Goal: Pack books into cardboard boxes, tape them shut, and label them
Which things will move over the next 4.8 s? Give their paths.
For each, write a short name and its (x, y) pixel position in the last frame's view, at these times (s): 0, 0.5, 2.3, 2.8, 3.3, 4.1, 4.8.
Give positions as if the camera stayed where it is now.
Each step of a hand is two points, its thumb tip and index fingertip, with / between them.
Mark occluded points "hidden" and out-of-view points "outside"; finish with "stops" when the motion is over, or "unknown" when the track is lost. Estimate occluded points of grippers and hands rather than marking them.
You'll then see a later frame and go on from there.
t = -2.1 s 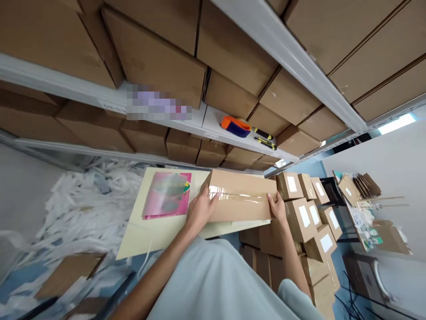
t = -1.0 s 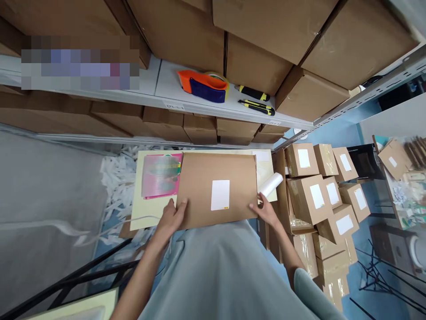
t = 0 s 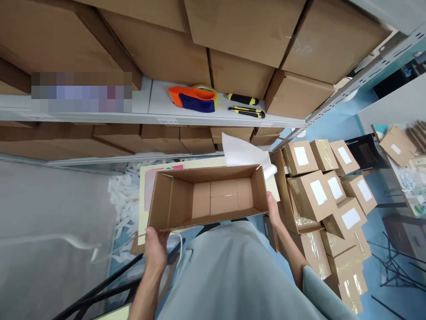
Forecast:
long brown cardboard box: (210, 197) (200, 199) (208, 196) (210, 195) (223, 194) stops
pink book: (157, 178) (157, 178) (157, 178) (157, 178) (157, 178) (153, 190) (60, 187)
curled white sheet: (256, 158) (253, 161) (274, 178) (277, 179) (266, 180) (269, 182) (272, 183)
left hand: (148, 222)/(166, 209) (164, 214)/(149, 202) (218, 174)/(221, 170) (200, 179)/(201, 172) (129, 200)/(114, 197) (159, 190)/(152, 188) (82, 180)/(60, 191)
right hand: (267, 195)/(258, 194) (259, 173)/(268, 175) (255, 170)/(256, 172) (272, 192)/(270, 198) (266, 181)/(268, 183) (229, 213)/(238, 214) (201, 193)/(206, 193)

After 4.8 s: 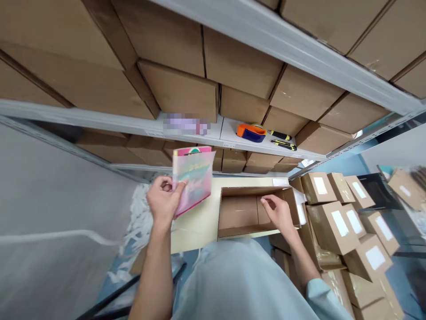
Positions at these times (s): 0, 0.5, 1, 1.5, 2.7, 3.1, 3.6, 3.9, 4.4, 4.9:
long brown cardboard box: (256, 212) (256, 212) (256, 212) (256, 212) (260, 211) (244, 215) (252, 202) stops
pink book: (193, 180) (262, 184) (294, 198) (267, 218) (275, 197) stops
left hand: (187, 179)/(174, 185) (242, 182)/(231, 173) (281, 193)/(278, 167) (246, 209)/(247, 214) (233, 230)/(227, 210) (247, 231)/(240, 220) (247, 202)/(245, 183) (257, 217)/(258, 188) (264, 218)/(261, 186) (260, 204)/(256, 189)
right hand: (263, 199)/(261, 201) (298, 162)/(269, 171) (287, 186)/(277, 182) (260, 209)/(258, 212) (297, 217)/(293, 207) (284, 221)/(280, 209) (292, 213)/(287, 207) (293, 205)/(288, 199) (290, 199)/(284, 193) (268, 201)/(265, 202)

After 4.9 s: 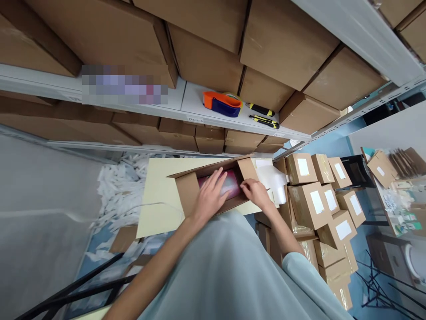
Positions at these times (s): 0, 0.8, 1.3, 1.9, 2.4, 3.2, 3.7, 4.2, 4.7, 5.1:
orange and blue tape dispenser: (222, 104) (222, 104) (222, 104) (222, 104) (222, 104) (222, 104) (213, 103) (208, 126) (200, 166) (181, 198)
left hand: (230, 190)/(227, 173) (195, 200)/(186, 185) (199, 187)/(190, 161) (200, 178)/(192, 178) (201, 179)/(192, 180) (197, 178)/(191, 180) (217, 122)/(218, 117) (201, 157)/(202, 151) (177, 197)/(182, 189) (81, 221)/(104, 196)
right hand: (242, 186)/(239, 186) (249, 192)/(256, 197) (247, 173)/(251, 159) (242, 172)/(244, 175) (242, 173)/(244, 176) (243, 173)/(242, 176) (224, 110)/(223, 101) unknown

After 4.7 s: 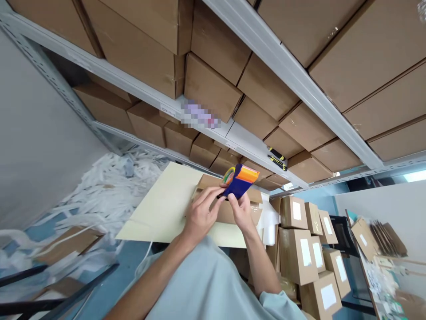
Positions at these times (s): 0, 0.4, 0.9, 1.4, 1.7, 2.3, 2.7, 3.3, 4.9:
orange and blue tape dispenser: (240, 180) (218, 201) (210, 215) (243, 207) (240, 195) (234, 198) (233, 198) (236, 200) (266, 214)
left hand: (223, 197)/(227, 192) (197, 189)/(202, 179) (195, 195)/(195, 198) (183, 192)/(180, 195) (189, 191)/(186, 197) (186, 195)/(184, 196) unknown
right hand: (230, 193)/(226, 185) (209, 218)/(209, 208) (203, 230)/(209, 225) (239, 215)/(247, 216) (239, 201)/(247, 203) (233, 202)/(241, 204) (230, 203)/(240, 204) (232, 204)/(240, 208) (265, 215)/(265, 215)

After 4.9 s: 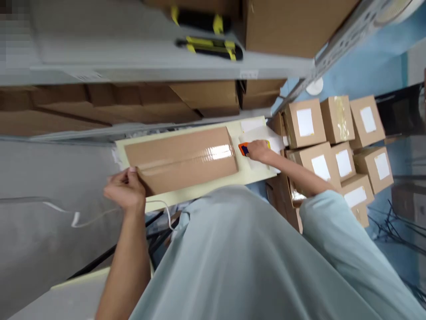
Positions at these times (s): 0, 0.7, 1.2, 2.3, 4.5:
long brown cardboard box: (183, 160) (183, 160) (183, 160) (183, 160) (165, 164)
orange and blue tape dispenser: (252, 148) outside (89, 11) stops
left hand: (132, 170)/(135, 172) (82, 65)/(62, 17) (99, 155)/(90, 137) (152, 152)/(128, 140) (139, 192)/(135, 181)
right hand: (246, 153)/(250, 151) (68, 29)/(72, 11) (133, 61)/(135, 32) (203, 145)/(212, 129) (204, 175)/(213, 165)

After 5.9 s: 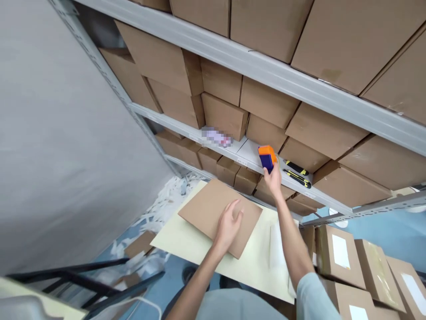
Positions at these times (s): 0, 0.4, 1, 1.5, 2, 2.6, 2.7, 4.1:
orange and blue tape dispenser: (268, 158) (262, 232) outside outside outside (270, 260) (269, 261) (224, 277)
left hand: (241, 209)/(242, 199) (250, 254)/(252, 244) unknown
right hand: (264, 168)/(269, 163) (252, 250)/(253, 231) outside outside outside (271, 274)/(275, 268) (270, 274)/(274, 268) (228, 291)/(226, 287)

